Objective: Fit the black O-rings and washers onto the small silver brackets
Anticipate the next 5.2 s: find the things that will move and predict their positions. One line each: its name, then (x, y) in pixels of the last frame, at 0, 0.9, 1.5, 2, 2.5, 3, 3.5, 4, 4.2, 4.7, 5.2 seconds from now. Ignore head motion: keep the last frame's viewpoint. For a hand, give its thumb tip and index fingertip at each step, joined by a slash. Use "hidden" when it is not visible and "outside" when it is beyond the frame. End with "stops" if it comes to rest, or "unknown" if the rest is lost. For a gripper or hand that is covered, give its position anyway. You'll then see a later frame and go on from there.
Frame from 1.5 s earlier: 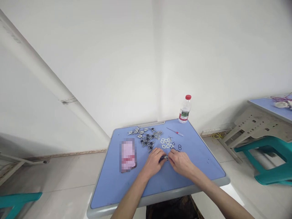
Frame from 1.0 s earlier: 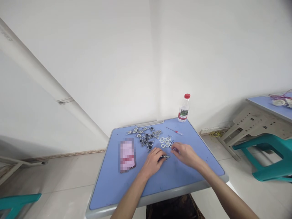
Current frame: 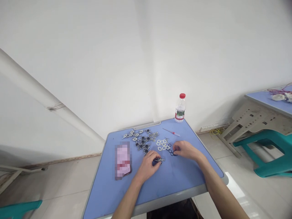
black O-ring: (172, 153) (164, 157) (162, 160) hidden hidden hidden hidden hidden hidden hidden hidden
left hand: (158, 162)/(161, 160) (160, 162)/(161, 161) (160, 162)/(161, 161) (159, 163)/(160, 160) (160, 163)/(161, 161) (153, 165)/(161, 157) (149, 157)/(153, 155) (142, 152)/(145, 151) (143, 151)/(146, 151) stops
right hand: (176, 152)/(175, 152) (167, 156)/(165, 159) (166, 159)/(165, 162) (163, 156)/(161, 159) (168, 146)/(166, 148) (172, 141)/(170, 142) (163, 134)/(162, 135) (160, 136)/(159, 137) (160, 136)/(159, 137) (165, 139)/(164, 138) (166, 140)/(164, 141)

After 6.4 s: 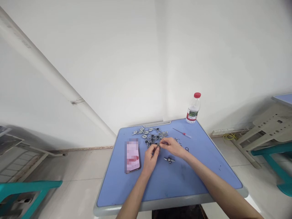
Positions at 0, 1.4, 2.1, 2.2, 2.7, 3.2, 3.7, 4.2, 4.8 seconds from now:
white washer: (159, 145) (174, 158) (171, 158) (171, 158) (172, 160) hidden hidden hidden hidden
left hand: (159, 148)/(160, 152) (166, 162)/(171, 156) (169, 162)/(172, 156) (168, 161)/(172, 157) (168, 160)/(173, 160) (168, 160)/(172, 162) (165, 163)/(171, 159) (168, 161)/(170, 160) (169, 160)/(171, 158)
right hand: (161, 145)/(161, 147) (177, 157)/(177, 160) (175, 156)/(175, 158) (175, 156)/(176, 159) (175, 158)/(175, 160) (175, 159)/(174, 161) (173, 157)/(172, 159) (174, 155)/(173, 157) (177, 162)/(175, 163)

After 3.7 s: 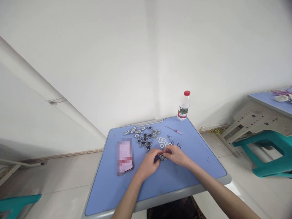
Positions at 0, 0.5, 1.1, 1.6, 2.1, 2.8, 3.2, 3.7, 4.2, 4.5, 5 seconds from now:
small silver bracket: (162, 157) (162, 156) (163, 157) (165, 160) (165, 159) (165, 160) (165, 160) (168, 164) stops
left hand: (158, 161)/(164, 156) (161, 158)/(163, 157) (162, 158)/(164, 156) (164, 161)/(167, 158) (163, 162)/(167, 158) (164, 160)/(168, 158) (165, 160)/(168, 159) (167, 164)/(170, 163) (168, 165)/(171, 163) stops
right hand: (165, 155)/(165, 156) (167, 153)/(166, 155) (170, 158)/(168, 160) (173, 163)/(171, 164) (173, 163)/(171, 165) (173, 163)/(172, 166) (173, 163)/(172, 166) (175, 167)/(173, 169) (174, 164)/(172, 168) (174, 163)/(172, 168) (174, 165)/(172, 165)

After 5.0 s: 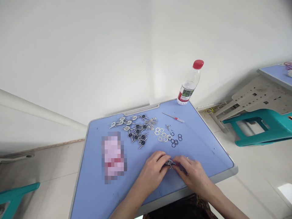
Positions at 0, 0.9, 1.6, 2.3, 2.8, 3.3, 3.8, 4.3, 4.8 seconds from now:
left hand: (167, 166)/(173, 159) (167, 167)/(173, 162) (167, 164)/(172, 162) (167, 164)/(172, 163) (167, 165)/(172, 162) (167, 165)/(172, 163) (167, 165)/(171, 163) (167, 165)/(171, 164) (169, 164)/(171, 165)
right hand: (175, 165)/(173, 163) (176, 164)/(175, 165) (177, 163)/(177, 168) stops

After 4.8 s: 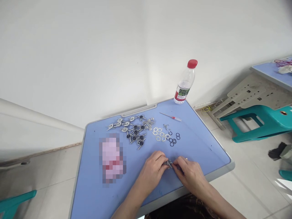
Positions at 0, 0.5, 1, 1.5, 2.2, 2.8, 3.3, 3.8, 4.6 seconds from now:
right hand: (175, 163)/(175, 167) (180, 167)/(170, 161) (174, 168)/(171, 168) (173, 168)/(171, 171) (175, 163)/(171, 161) (174, 163)/(170, 162) (175, 163)/(173, 166) (173, 166)/(171, 168) (176, 163)/(170, 160)

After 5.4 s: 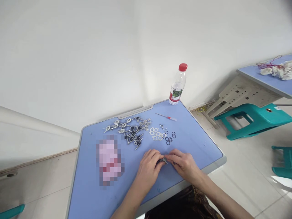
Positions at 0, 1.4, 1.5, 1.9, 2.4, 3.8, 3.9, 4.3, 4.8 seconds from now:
right hand: (172, 158)/(164, 158) (171, 161)/(167, 160) (172, 161)/(168, 160) (173, 159)/(169, 160) (173, 160)/(168, 160) (171, 164)/(168, 166) (171, 165)/(167, 163) (171, 158)/(168, 159) (170, 160)/(170, 163)

